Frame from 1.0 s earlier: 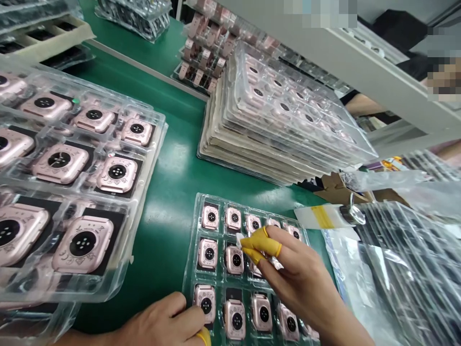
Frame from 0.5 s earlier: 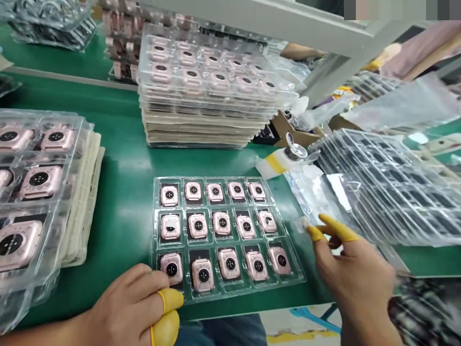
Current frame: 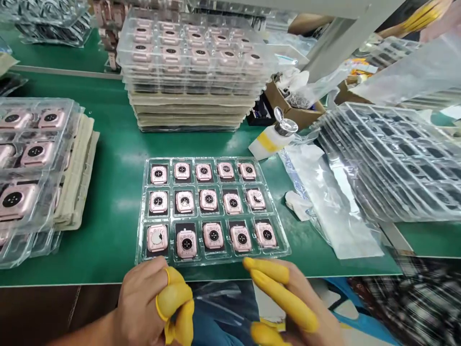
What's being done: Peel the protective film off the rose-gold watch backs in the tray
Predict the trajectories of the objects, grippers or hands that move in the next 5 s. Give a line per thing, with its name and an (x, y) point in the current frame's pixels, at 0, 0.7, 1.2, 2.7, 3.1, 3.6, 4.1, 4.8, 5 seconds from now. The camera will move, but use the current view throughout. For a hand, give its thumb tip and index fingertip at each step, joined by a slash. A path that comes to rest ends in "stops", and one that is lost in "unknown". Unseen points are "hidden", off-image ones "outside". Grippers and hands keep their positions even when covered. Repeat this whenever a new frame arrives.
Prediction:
clear plastic film sheet: hidden (217, 336) (218, 342) (267, 319) (280, 305) (264, 299) (273, 288) (273, 286) (274, 284)
left hand: (181, 293)/(190, 307) (183, 317)/(187, 307) (183, 309)/(188, 331) (243, 291)/(243, 300) (273, 285)/(266, 291) (255, 293)/(249, 291) (259, 284)/(252, 286) (263, 280)/(257, 283) (262, 276)/(256, 282)
right hand: (255, 321)/(254, 271) (239, 306)/(240, 285) (260, 344)/(240, 298) (300, 324)/(303, 345) (342, 274)/(363, 286) (280, 248)/(276, 247) (275, 246)/(269, 244) stops

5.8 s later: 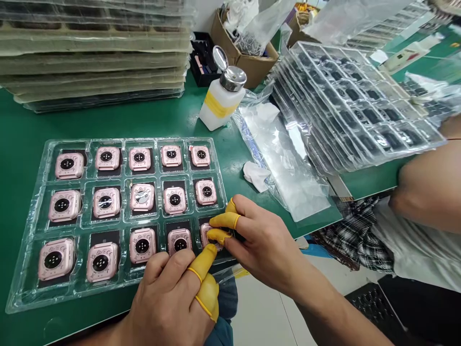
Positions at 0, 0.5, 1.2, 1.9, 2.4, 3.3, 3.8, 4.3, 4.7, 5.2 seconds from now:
clear plastic film sheet: (228, 284) (228, 294) (183, 325) (188, 319) (185, 296) (189, 294) (186, 291) (181, 296) (149, 307) (137, 333)
left hand: (212, 286)/(211, 288) (219, 289)/(214, 284) (150, 302)/(167, 325) (140, 317)/(155, 334) (156, 296)/(165, 303) (159, 286)/(171, 293) (153, 292)/(166, 298) (164, 293)/(167, 297) (111, 313)/(122, 316) (109, 311)/(126, 325)
right hand: (215, 227)/(213, 230) (221, 219)/(219, 229) (202, 298)/(190, 295) (215, 270)/(209, 284) (195, 244)/(179, 249) (188, 243)/(176, 251) (183, 241)/(182, 243) (181, 237)/(179, 240) (195, 236)/(197, 248) (160, 315)/(136, 293)

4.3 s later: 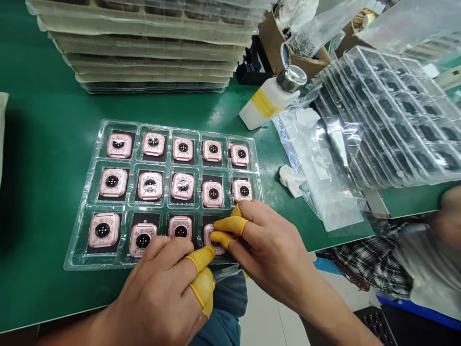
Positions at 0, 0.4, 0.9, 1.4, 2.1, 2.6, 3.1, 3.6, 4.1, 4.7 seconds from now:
clear plastic film sheet: (227, 284) (200, 288) (198, 309) (199, 316) (211, 303) (210, 291) (213, 289) (214, 289) (215, 287) (204, 312)
left hand: (210, 278)/(210, 283) (163, 288)/(173, 292) (168, 285)/(185, 301) (162, 288)/(177, 301) (174, 287)/(184, 298) (184, 284)/(190, 285) (183, 280)/(189, 287) (186, 285)/(191, 288) (182, 279)/(192, 284) (156, 304)/(170, 306)
right hand: (224, 228)/(218, 230) (239, 229)/(237, 241) (215, 297)/(201, 272) (228, 286)/(212, 279) (229, 256)/(227, 273) (218, 237)/(206, 240) (218, 236)/(205, 241) (217, 229)/(211, 230) (211, 224)/(205, 236) (211, 229)/(204, 231)

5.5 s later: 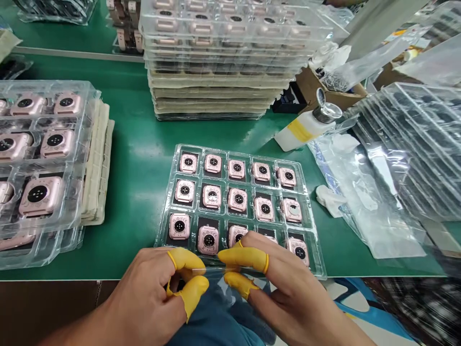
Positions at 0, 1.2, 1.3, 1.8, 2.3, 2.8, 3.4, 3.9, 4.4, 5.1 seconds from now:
clear plastic film sheet: (223, 290) (226, 285) (223, 282) (223, 283) (226, 284) (226, 282) (235, 287) (238, 291) (254, 317) (249, 333)
left hand: (195, 274)/(201, 280) (190, 273)/(203, 275) (190, 273)/(200, 276) (191, 275)/(199, 279) (196, 272)/(198, 286) (193, 276)/(200, 280) (205, 277)/(212, 281) (208, 276)/(216, 286) (237, 319)/(227, 286) (226, 326)/(232, 305)
right hand: (238, 271)/(220, 264) (227, 238)/(212, 240) (228, 237)/(214, 240) (225, 235)/(215, 240) (225, 236)/(211, 240) (212, 231)/(211, 233) (224, 225)/(223, 235) (262, 290)/(245, 259) (258, 302)/(271, 322) (267, 318)/(265, 333)

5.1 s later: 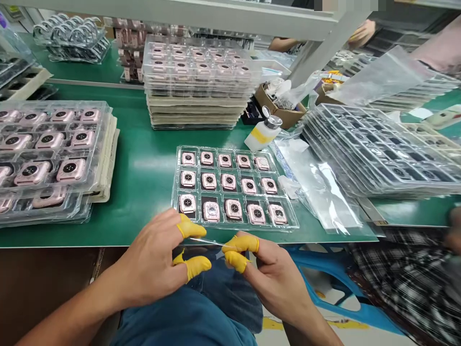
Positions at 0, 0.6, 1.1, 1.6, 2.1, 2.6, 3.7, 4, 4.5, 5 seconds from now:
clear plastic film sheet: (214, 259) (198, 242) (188, 225) (196, 222) (196, 222) (196, 221) (196, 222) (193, 228) (193, 233) (196, 221)
left hand: (198, 257)/(202, 242) (179, 233)/(182, 240) (170, 220)/(170, 226) (178, 223)/(180, 228) (178, 223)/(179, 228) (179, 220)/(181, 228) (180, 223)/(182, 225) (177, 230)/(177, 231) (173, 222)/(179, 228) (192, 216)/(189, 222)
right hand: (227, 250)/(225, 260) (213, 231)/(205, 235) unknown

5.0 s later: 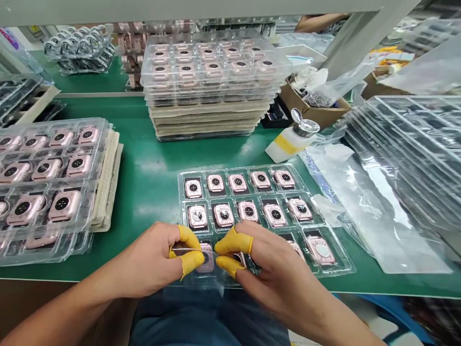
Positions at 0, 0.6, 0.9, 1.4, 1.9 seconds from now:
clear plastic film sheet: (206, 270) (202, 253) (206, 250) (208, 246) (208, 245)
left hand: (200, 261)/(198, 267) (187, 239)/(190, 246) (184, 239)/(187, 248) (185, 236)/(191, 244) (189, 232)/(193, 242)
right hand: (228, 256)/(221, 259) (217, 230)/(207, 235) (214, 219)/(204, 225) (214, 207)/(198, 209) (205, 206)/(196, 210)

